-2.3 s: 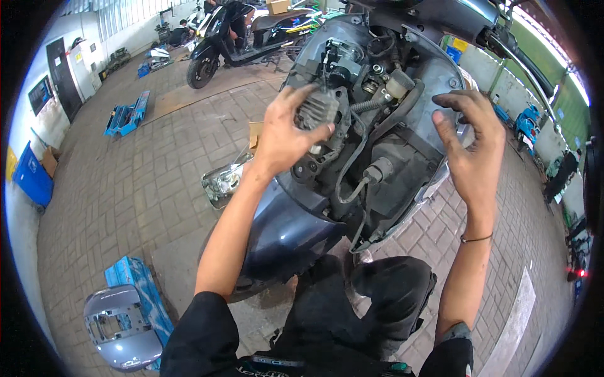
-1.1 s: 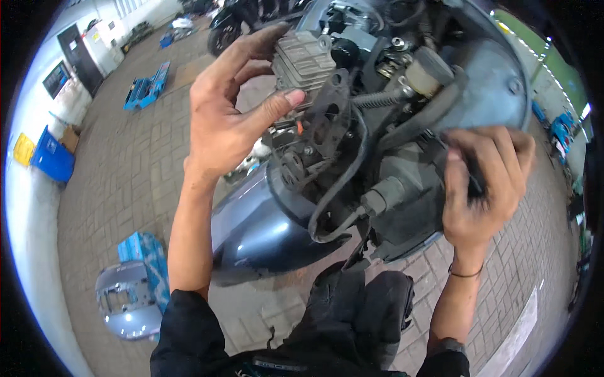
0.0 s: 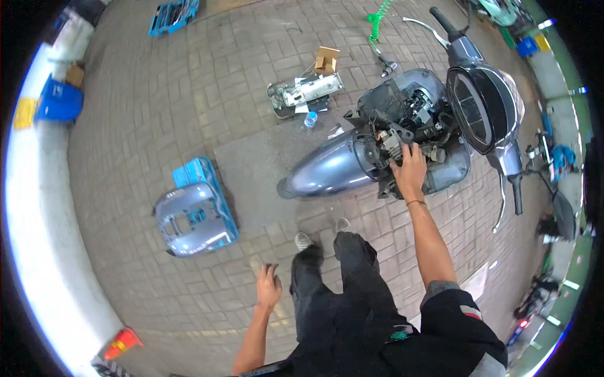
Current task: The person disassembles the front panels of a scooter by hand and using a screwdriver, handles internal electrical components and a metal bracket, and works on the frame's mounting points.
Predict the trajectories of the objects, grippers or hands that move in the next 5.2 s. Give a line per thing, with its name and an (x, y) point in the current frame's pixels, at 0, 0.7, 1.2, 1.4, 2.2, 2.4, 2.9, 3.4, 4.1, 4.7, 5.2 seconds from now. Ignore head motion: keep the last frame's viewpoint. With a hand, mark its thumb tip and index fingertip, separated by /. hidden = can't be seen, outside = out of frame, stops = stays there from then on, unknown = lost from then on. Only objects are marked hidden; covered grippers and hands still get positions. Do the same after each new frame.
finned metal voltage regulator: (391, 145) (386, 154) (393, 158) (386, 152) (403, 161) (404, 159) (405, 167) (406, 165) (399, 154) (399, 154) (384, 173)
water bottle with blue cap: (310, 121) (310, 121) (310, 121) (310, 121) (310, 121) (310, 121) (310, 121) (310, 121) (333, 123) (306, 121) (299, 122)
left hand: (277, 276)/(278, 263) (264, 147)/(273, 139) (323, 140)/(331, 139) (336, 139)/(344, 139) (365, 151)/(375, 143) (364, 150)/(373, 145) (364, 148)/(373, 144) (334, 133)/(337, 131) (330, 128)/(338, 115) (305, 125)/(311, 115) (307, 108)/(315, 106)
right hand: (394, 162)/(404, 144) (387, 173)/(397, 150) (392, 177)/(397, 154) (387, 172)/(389, 152) (401, 173)/(417, 170) (413, 167)/(422, 160) (399, 172)/(418, 182) (393, 160)/(416, 175) (386, 147)/(410, 164) (387, 147)/(412, 167) (374, 170)/(397, 180)

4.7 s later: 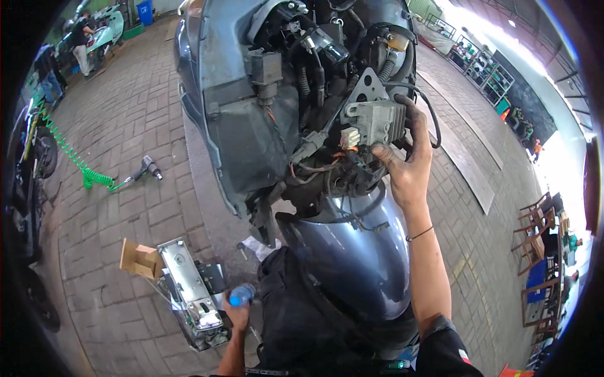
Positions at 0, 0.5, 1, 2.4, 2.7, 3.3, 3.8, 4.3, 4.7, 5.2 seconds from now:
finned metal voltage regulator: (377, 123) (424, 152) (411, 169) hidden (404, 169) (460, 211) (382, 173) (385, 126) (378, 119) (385, 123)
white wiring connector: (350, 138) (350, 138) hidden hidden (389, 160) (397, 155) (358, 142) (320, 132) (345, 126) (353, 128)
water bottle with blue cap: (241, 296) (252, 312) stops
left hand: (247, 297)/(231, 289) (226, 301)/(221, 289) (400, 156)/(389, 141) (374, 156)/(376, 142) (385, 164)/(383, 156) (365, 160)/(378, 138) (351, 187)/(346, 167) (318, 147)/(312, 140) (339, 134)/(335, 114) (351, 139)/(352, 118)
right hand: (365, 147)/(399, 101) (416, 174)/(440, 126) (397, 192)/(419, 151) (395, 180)/(401, 137) (400, 183)/(410, 140) (443, 225)/(460, 191) (384, 201)/(385, 148) (384, 158)/(390, 97) (371, 144)/(374, 89) (378, 144)/(386, 96)

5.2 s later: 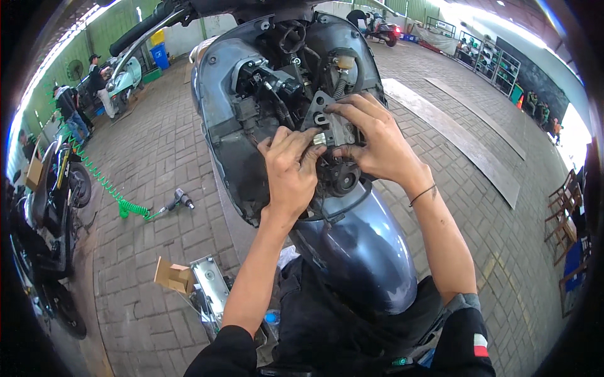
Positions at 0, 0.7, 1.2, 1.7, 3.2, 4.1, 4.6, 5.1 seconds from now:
white wiring connector: (320, 139) (315, 144) (306, 146) (313, 145) hidden hidden hidden hidden
silver metal bracket with black plate: (211, 290) (211, 290) (211, 290) (211, 290) (211, 290) (212, 291) (177, 301) (181, 293)
crumpled gray-green rag: hidden hidden hidden hidden (243, 345) (225, 355) stops
left hand: (319, 148)/(316, 131) (312, 141)/(316, 150) (313, 147)/(308, 147) (325, 145)/(312, 142) (230, 348)/(225, 348) (246, 320)/(213, 316) (213, 336)/(181, 332) (212, 327)/(182, 324)
right hand: (340, 147)/(334, 108) (332, 156)/(321, 114) (338, 155)/(340, 108) (349, 147)/(356, 107) (424, 211)/(427, 202) (422, 216)/(422, 207) (428, 222)/(426, 212) (427, 223)/(426, 214)

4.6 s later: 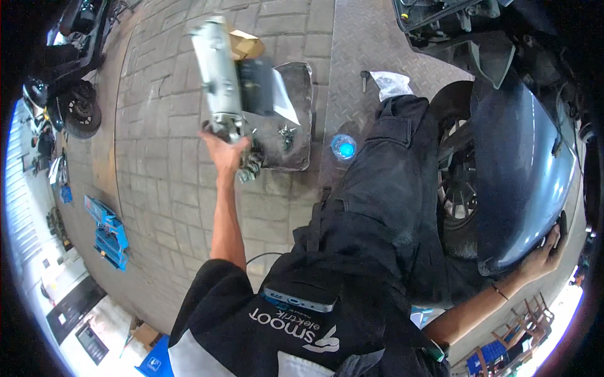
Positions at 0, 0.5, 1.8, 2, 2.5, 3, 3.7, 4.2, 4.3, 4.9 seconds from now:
silver metal bracket with black plate: (220, 77) (233, 66) (273, 92) stops
small silver bolt: hidden hidden hidden hidden hidden hidden (327, 92) (529, 157) (552, 172) hidden
left hand: (250, 137)/(206, 122) (253, 124)/(212, 111) (279, 124)/(284, 113) (276, 124)/(278, 113) (272, 121)/(272, 114) (284, 130)/(286, 121) (318, 93)/(325, 93) (504, 136)/(520, 153) (535, 148)/(540, 152) unknown
right hand: (558, 228)/(562, 216) (558, 230)/(561, 217) (558, 231)/(560, 219) (557, 230)/(559, 219) (555, 236)/(557, 226) (556, 233)/(558, 222) (547, 244)/(549, 241) (532, 190)/(556, 182) (556, 199)/(576, 196) unknown

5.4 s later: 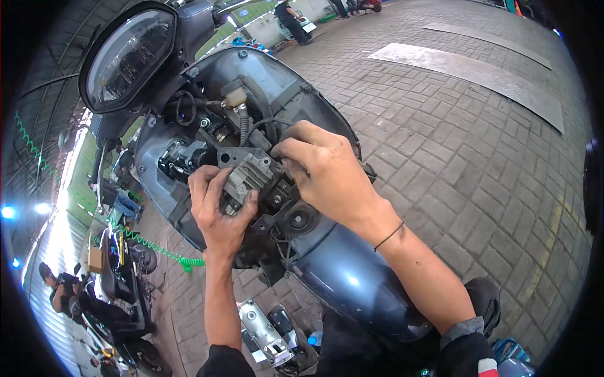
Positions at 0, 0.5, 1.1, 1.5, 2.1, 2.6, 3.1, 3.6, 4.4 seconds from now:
finned metal voltage regulator: (249, 176) (254, 176) (257, 177) (257, 176) (259, 175) (266, 167) (271, 158) stops
left hand: (253, 194)/(232, 171) (259, 194)/(237, 170) (262, 192)/(240, 168) (264, 190)/(241, 165) (267, 189)/(245, 164) (279, 186)/(251, 158) (286, 181)/(257, 155) stops
right hand: (293, 162)/(285, 151) (288, 165)/(282, 157) (291, 165)/(280, 153) (297, 163)/(281, 152) (290, 157)/(296, 142) (293, 136)/(315, 126) (315, 122)/(328, 104) (314, 126)/(325, 110) (317, 125)/(328, 104)

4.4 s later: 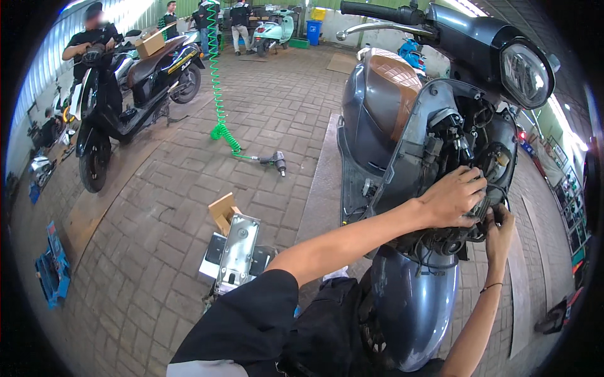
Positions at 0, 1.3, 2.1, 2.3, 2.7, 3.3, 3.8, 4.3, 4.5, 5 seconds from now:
left hand: (471, 222)/(480, 194) (478, 218)/(476, 195) (258, 276)/(255, 286) (300, 264)/(293, 268) (253, 283)/(228, 258) (248, 287)/(233, 273) (304, 263)/(297, 246) (375, 270)/(378, 250) (387, 244)/(385, 219) outside
right hand: (490, 209)/(498, 206) (507, 202)/(508, 193) (499, 306)/(505, 296) (477, 317)/(486, 305) (435, 315)/(448, 304) (435, 328)/(449, 318) outside outside outside unknown

